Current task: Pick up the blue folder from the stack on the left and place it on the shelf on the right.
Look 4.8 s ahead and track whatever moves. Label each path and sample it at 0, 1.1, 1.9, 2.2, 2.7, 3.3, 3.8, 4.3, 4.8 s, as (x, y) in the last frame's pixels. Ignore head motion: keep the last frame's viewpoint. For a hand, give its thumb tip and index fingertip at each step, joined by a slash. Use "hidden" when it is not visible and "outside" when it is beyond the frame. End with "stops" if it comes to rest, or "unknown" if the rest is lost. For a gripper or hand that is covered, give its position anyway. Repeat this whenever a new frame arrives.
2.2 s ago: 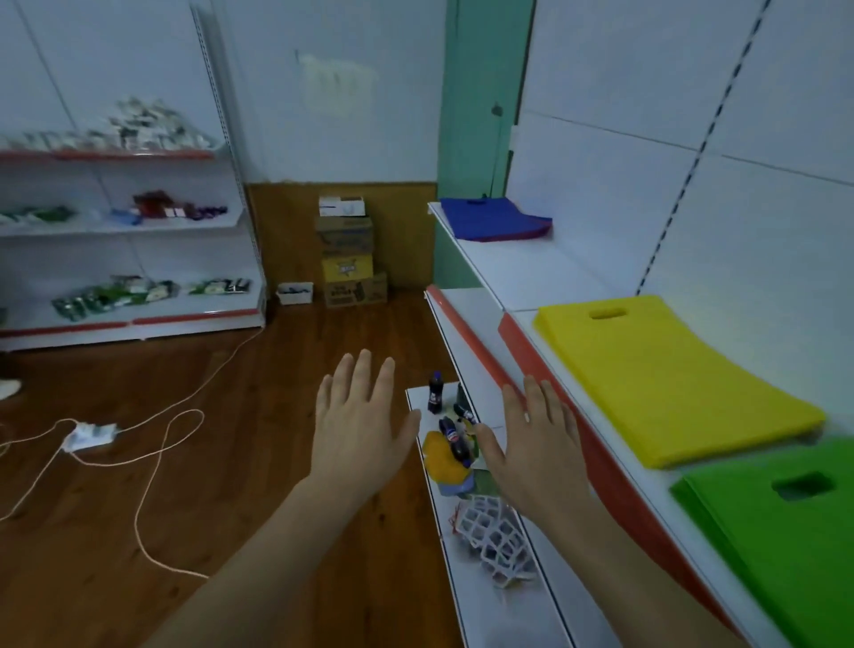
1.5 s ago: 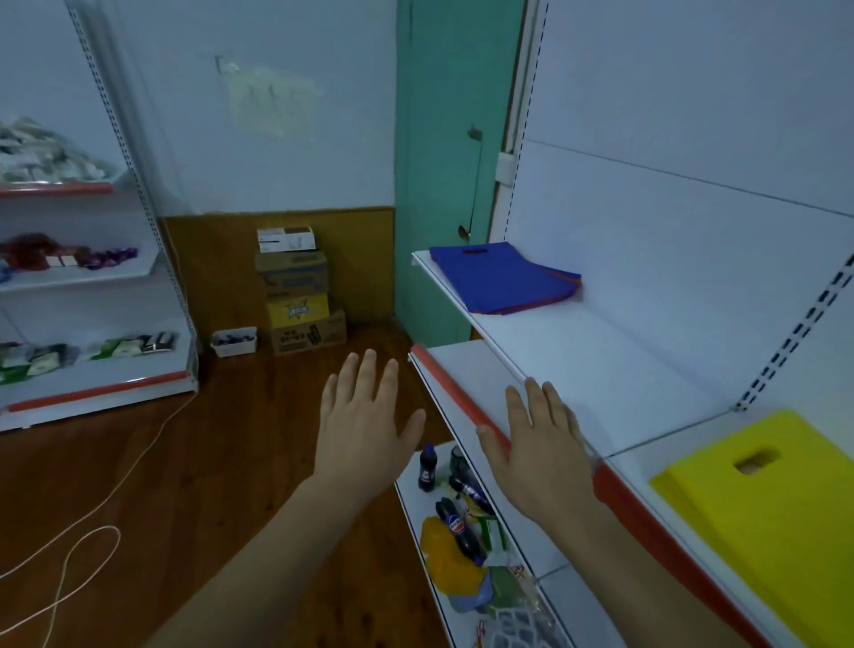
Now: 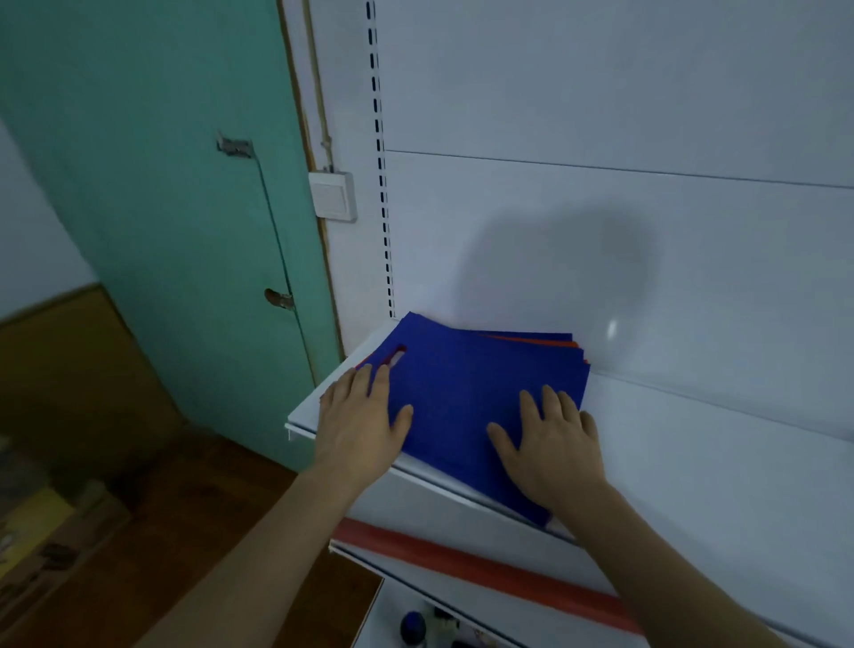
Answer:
blue bag-like folder with handle slot: (470, 401) (489, 400) (520, 338) (502, 327) (506, 323) (676, 449) outside hidden hidden
left hand: (408, 407)/(378, 371) (445, 405)/(440, 361) (406, 347)/(403, 288) (404, 326)/(407, 292) (404, 320)/(420, 311) (528, 368)/(546, 329) outside unknown
right hand: (495, 426)/(527, 395) (526, 449)/(568, 431) (620, 418)/(647, 389) (608, 404)/(606, 400) (621, 412)/(630, 394) outside unknown

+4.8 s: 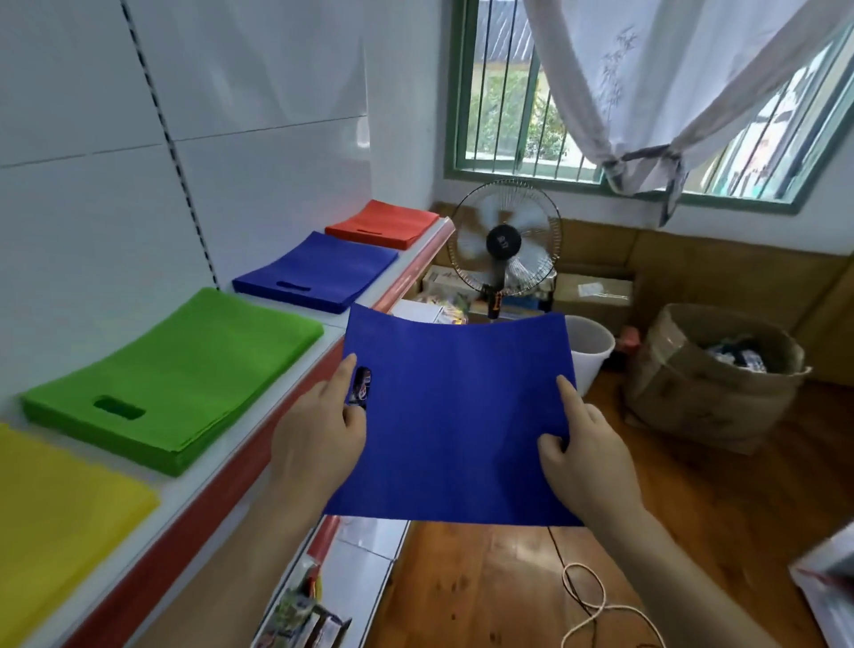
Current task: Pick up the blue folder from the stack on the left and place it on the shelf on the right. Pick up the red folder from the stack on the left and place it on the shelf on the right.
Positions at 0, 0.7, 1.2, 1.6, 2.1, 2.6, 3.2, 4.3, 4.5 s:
blue bag-like folder with handle slot: (459, 421) (451, 295) (376, 251) (348, 251) (344, 256) (351, 251) (351, 251) hidden hidden
left hand: (348, 406)/(346, 353) (373, 313)/(357, 289) (314, 282)/(299, 266) (289, 296)/(271, 288) (295, 292)/(284, 303) (299, 285)/(274, 292) (311, 317)/(259, 330) unknown
right hand: (547, 436)/(567, 380) (497, 303)/(502, 269) (418, 256)/(412, 231) (373, 251)/(361, 237) (355, 263)/(355, 259) (353, 261)/(346, 249) (337, 294)/(312, 284) outside unknown

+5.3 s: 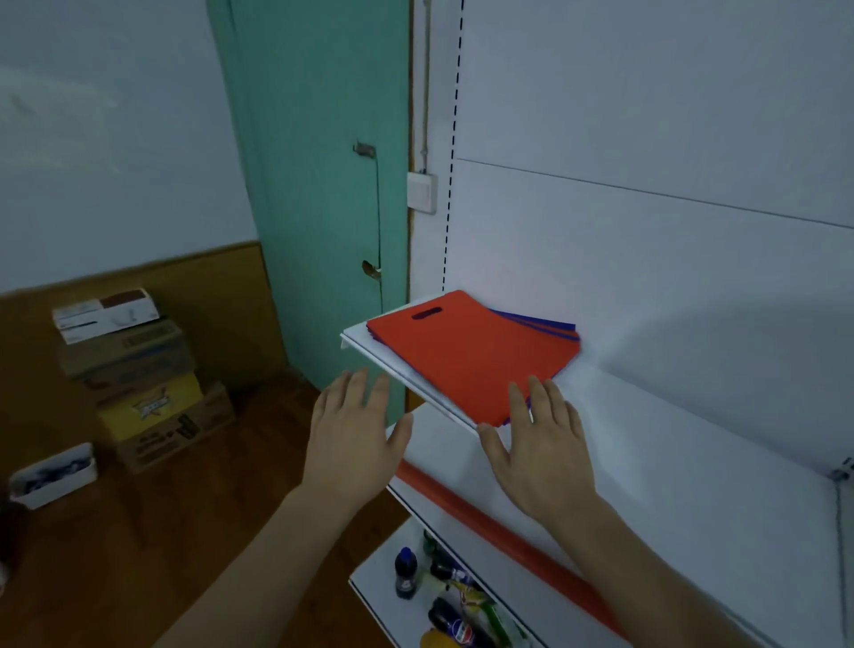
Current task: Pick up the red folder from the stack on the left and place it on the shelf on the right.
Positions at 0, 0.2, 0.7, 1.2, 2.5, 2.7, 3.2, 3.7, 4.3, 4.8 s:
red bag-like folder with handle slot: (474, 350) (474, 350) (474, 350) (478, 358) (488, 368) (488, 369) (513, 301) (502, 308) (529, 370) (711, 636)
left hand: (409, 414)/(385, 373) (410, 373)/(392, 340) (424, 330)/(412, 313) (425, 344)/(420, 329) (427, 316)/(437, 288) (435, 309)/(444, 297) (429, 283)/(437, 278) (431, 276)/(435, 263) (462, 306)/(481, 291) (599, 429)/(643, 413)
right hand: (487, 429)/(518, 398) (475, 385)/(507, 366) (471, 359)/(509, 348) (480, 376)/(515, 384) (529, 403)/(582, 412) (539, 415)/(543, 417) (554, 353)/(576, 344) (565, 365)/(596, 329) (572, 468)/(605, 436) outside

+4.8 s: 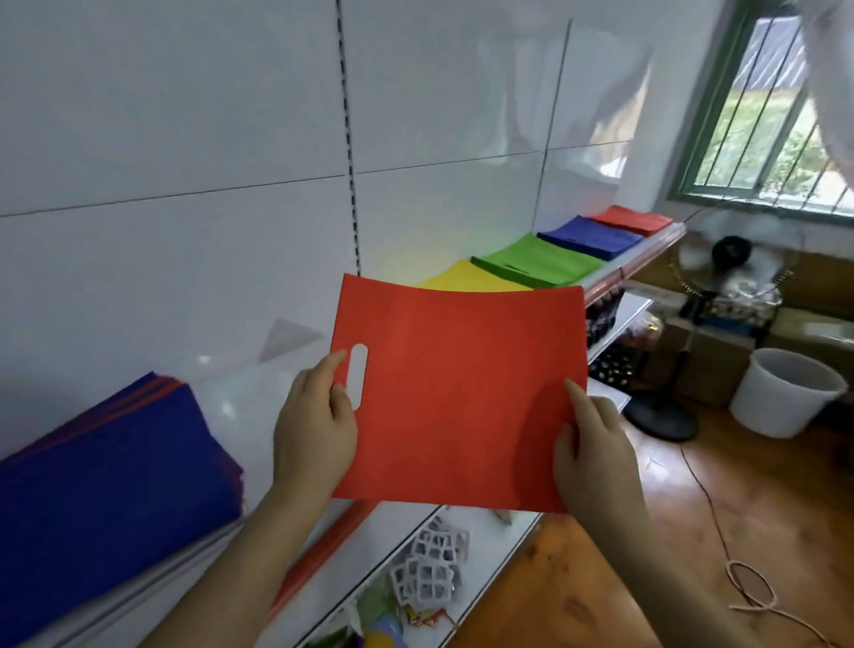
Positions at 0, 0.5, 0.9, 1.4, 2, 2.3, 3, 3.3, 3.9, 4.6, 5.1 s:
red bag-like folder with handle slot: (463, 395) (645, 361) (680, 319) (740, 296) (761, 256) (740, 234) (677, 215) (653, 215) (629, 224) (633, 221) (641, 216)
left hand: (336, 387)/(339, 352) (539, 344)/(543, 316) (594, 300)/(596, 278) (663, 273)/(668, 256) (699, 243)/(700, 228) (684, 228)/(683, 215) (640, 215)/(635, 208) (624, 218)/(616, 214) (613, 227)/(605, 230) (617, 224)/(604, 229) (631, 224)/(615, 221)
right hand: (569, 432)/(571, 385) (740, 403)/(742, 365) (757, 354)/(766, 320) (803, 328)/(821, 305) (817, 280)/(824, 259) (788, 250)/(794, 233) (707, 218)/(703, 208) (674, 215)/(667, 208) (641, 223)/(634, 219) stops

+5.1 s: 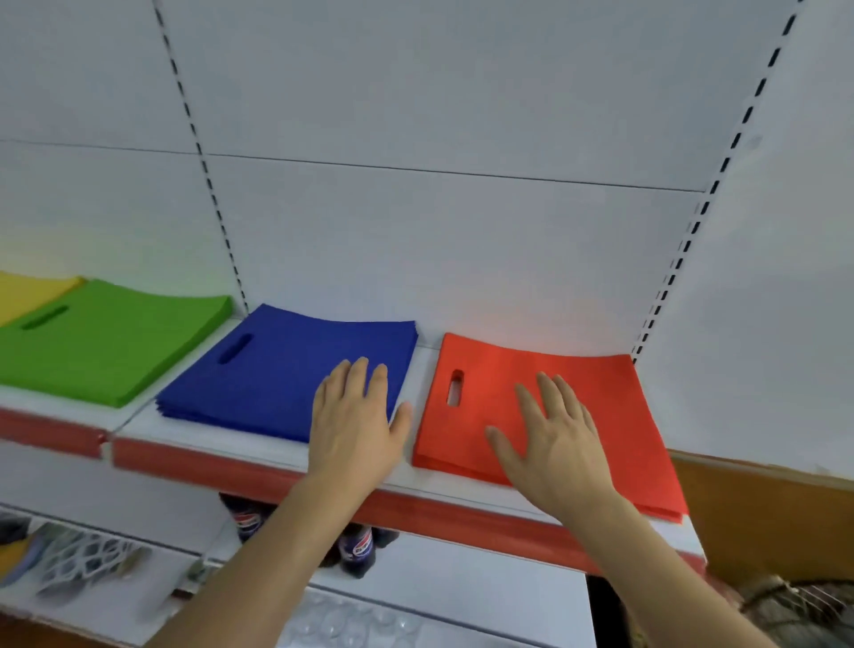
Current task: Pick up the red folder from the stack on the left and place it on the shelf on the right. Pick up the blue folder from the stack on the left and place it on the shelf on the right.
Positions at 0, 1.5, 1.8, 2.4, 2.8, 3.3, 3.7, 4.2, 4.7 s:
left hand: (403, 405)/(376, 370) outside outside outside outside outside outside outside outside
right hand: (493, 432)/(523, 395) outside outside outside outside outside outside outside outside

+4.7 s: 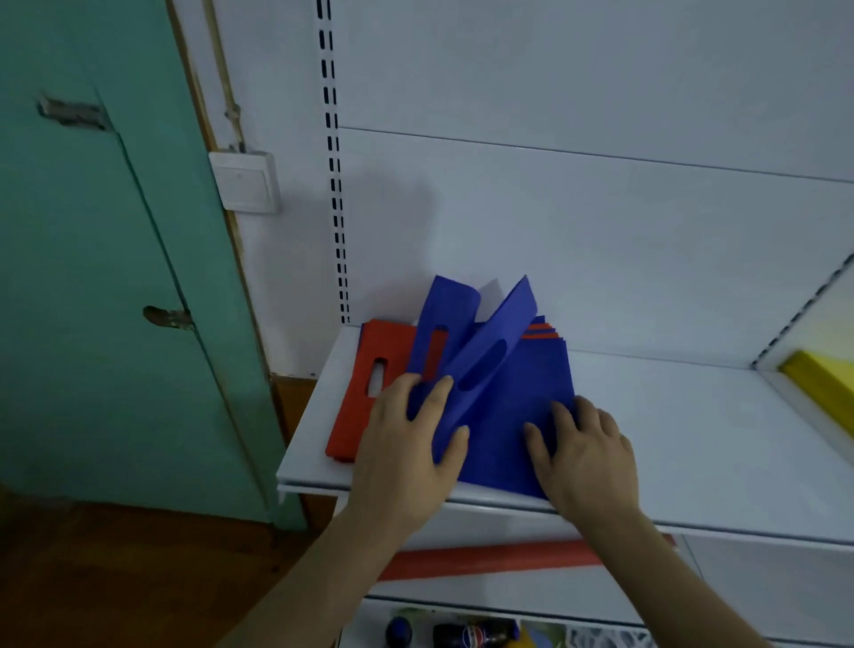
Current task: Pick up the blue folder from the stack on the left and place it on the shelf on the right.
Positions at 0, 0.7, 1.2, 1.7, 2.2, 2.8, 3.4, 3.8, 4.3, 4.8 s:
blue bag-like folder with handle slot: (491, 401) (510, 385) (539, 323) (625, 384) outside outside outside outside outside outside
left hand: (460, 431)/(444, 383) (409, 363)/(411, 363) (411, 342)/(424, 350) (491, 365)/(489, 318) (801, 455)/(819, 419) outside outside outside outside outside
right hand: (532, 432)/(558, 424) (612, 411)/(610, 418) (634, 401)/(633, 391) (759, 479)/(766, 430) outside outside unknown

